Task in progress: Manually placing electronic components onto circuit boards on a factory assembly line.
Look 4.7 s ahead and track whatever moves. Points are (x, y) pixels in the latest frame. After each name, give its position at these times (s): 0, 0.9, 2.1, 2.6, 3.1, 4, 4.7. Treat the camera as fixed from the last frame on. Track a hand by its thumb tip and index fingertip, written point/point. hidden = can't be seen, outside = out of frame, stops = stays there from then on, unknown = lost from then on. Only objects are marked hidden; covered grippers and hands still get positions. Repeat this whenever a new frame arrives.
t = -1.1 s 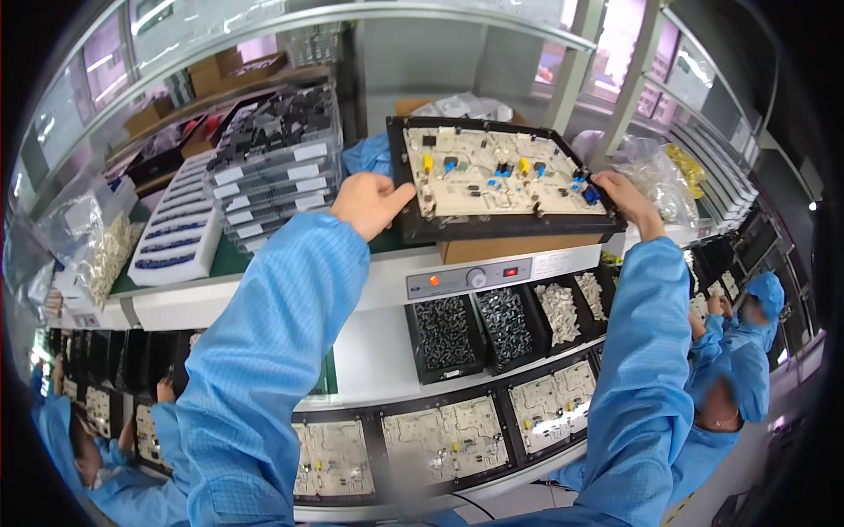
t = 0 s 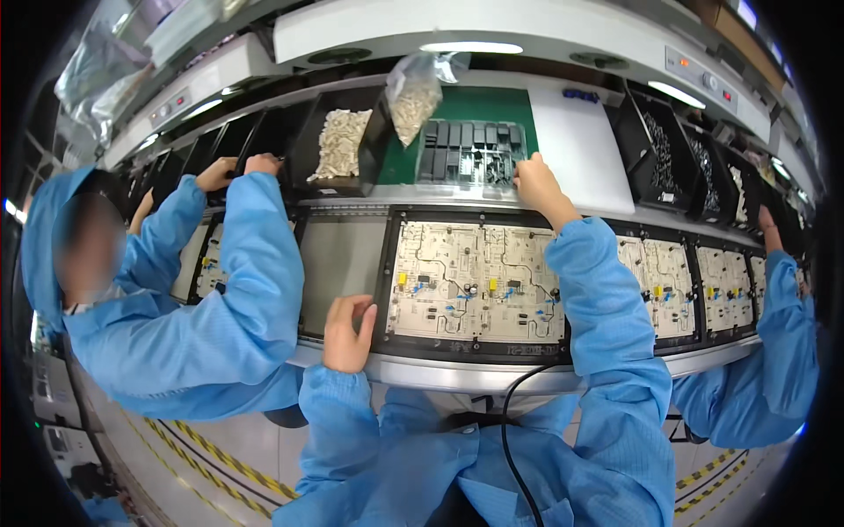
small black rectangular component: hidden (479, 270) hidden (401, 251) hidden hidden hidden
black bin of dark capacitors: (705, 180) (705, 180) (705, 180) (705, 180) (705, 180) (714, 167) (719, 163)
left hand: (368, 304)/(363, 299) (352, 159)/(351, 152) (430, 127)/(429, 110) (361, 276)/(361, 262) (480, 240)/(481, 232) (469, 246)/(471, 238) (468, 252)/(469, 242)
right hand: (514, 181)/(516, 177) (479, 277)/(472, 266) (411, 249)/(407, 242) (403, 258)/(400, 247) (674, 157)/(674, 146) (707, 191)/(708, 180) (725, 174)/(734, 175)

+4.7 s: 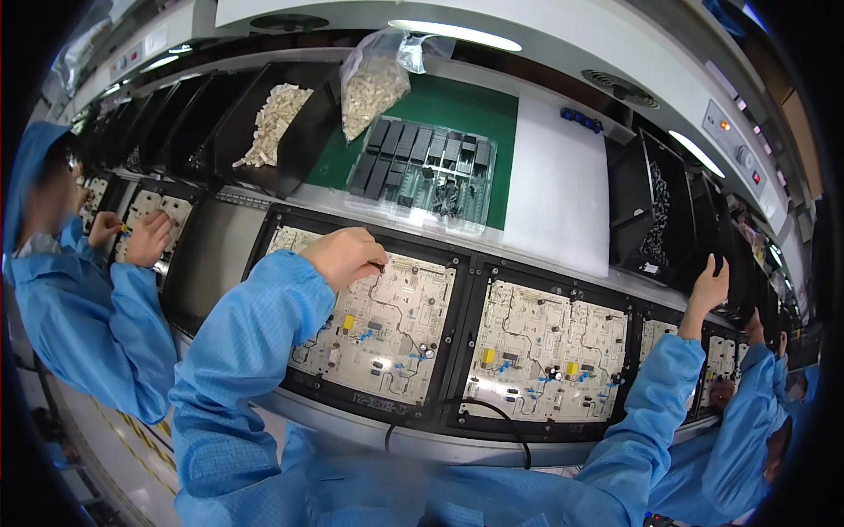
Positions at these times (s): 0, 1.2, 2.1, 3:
black bin of dark capacitors: (711, 240) (605, 203) (554, 190) (560, 183)
bunch of small blue components: (580, 120) hidden hidden (661, 176)
left hand: (375, 273)/(379, 262) (410, 197)/(411, 194) (436, 182)/(436, 166) (453, 140)/(450, 129)
right hand: (714, 254)/(723, 257) (607, 250)/(619, 241) (591, 129)/(592, 115) (649, 181)/(652, 160)

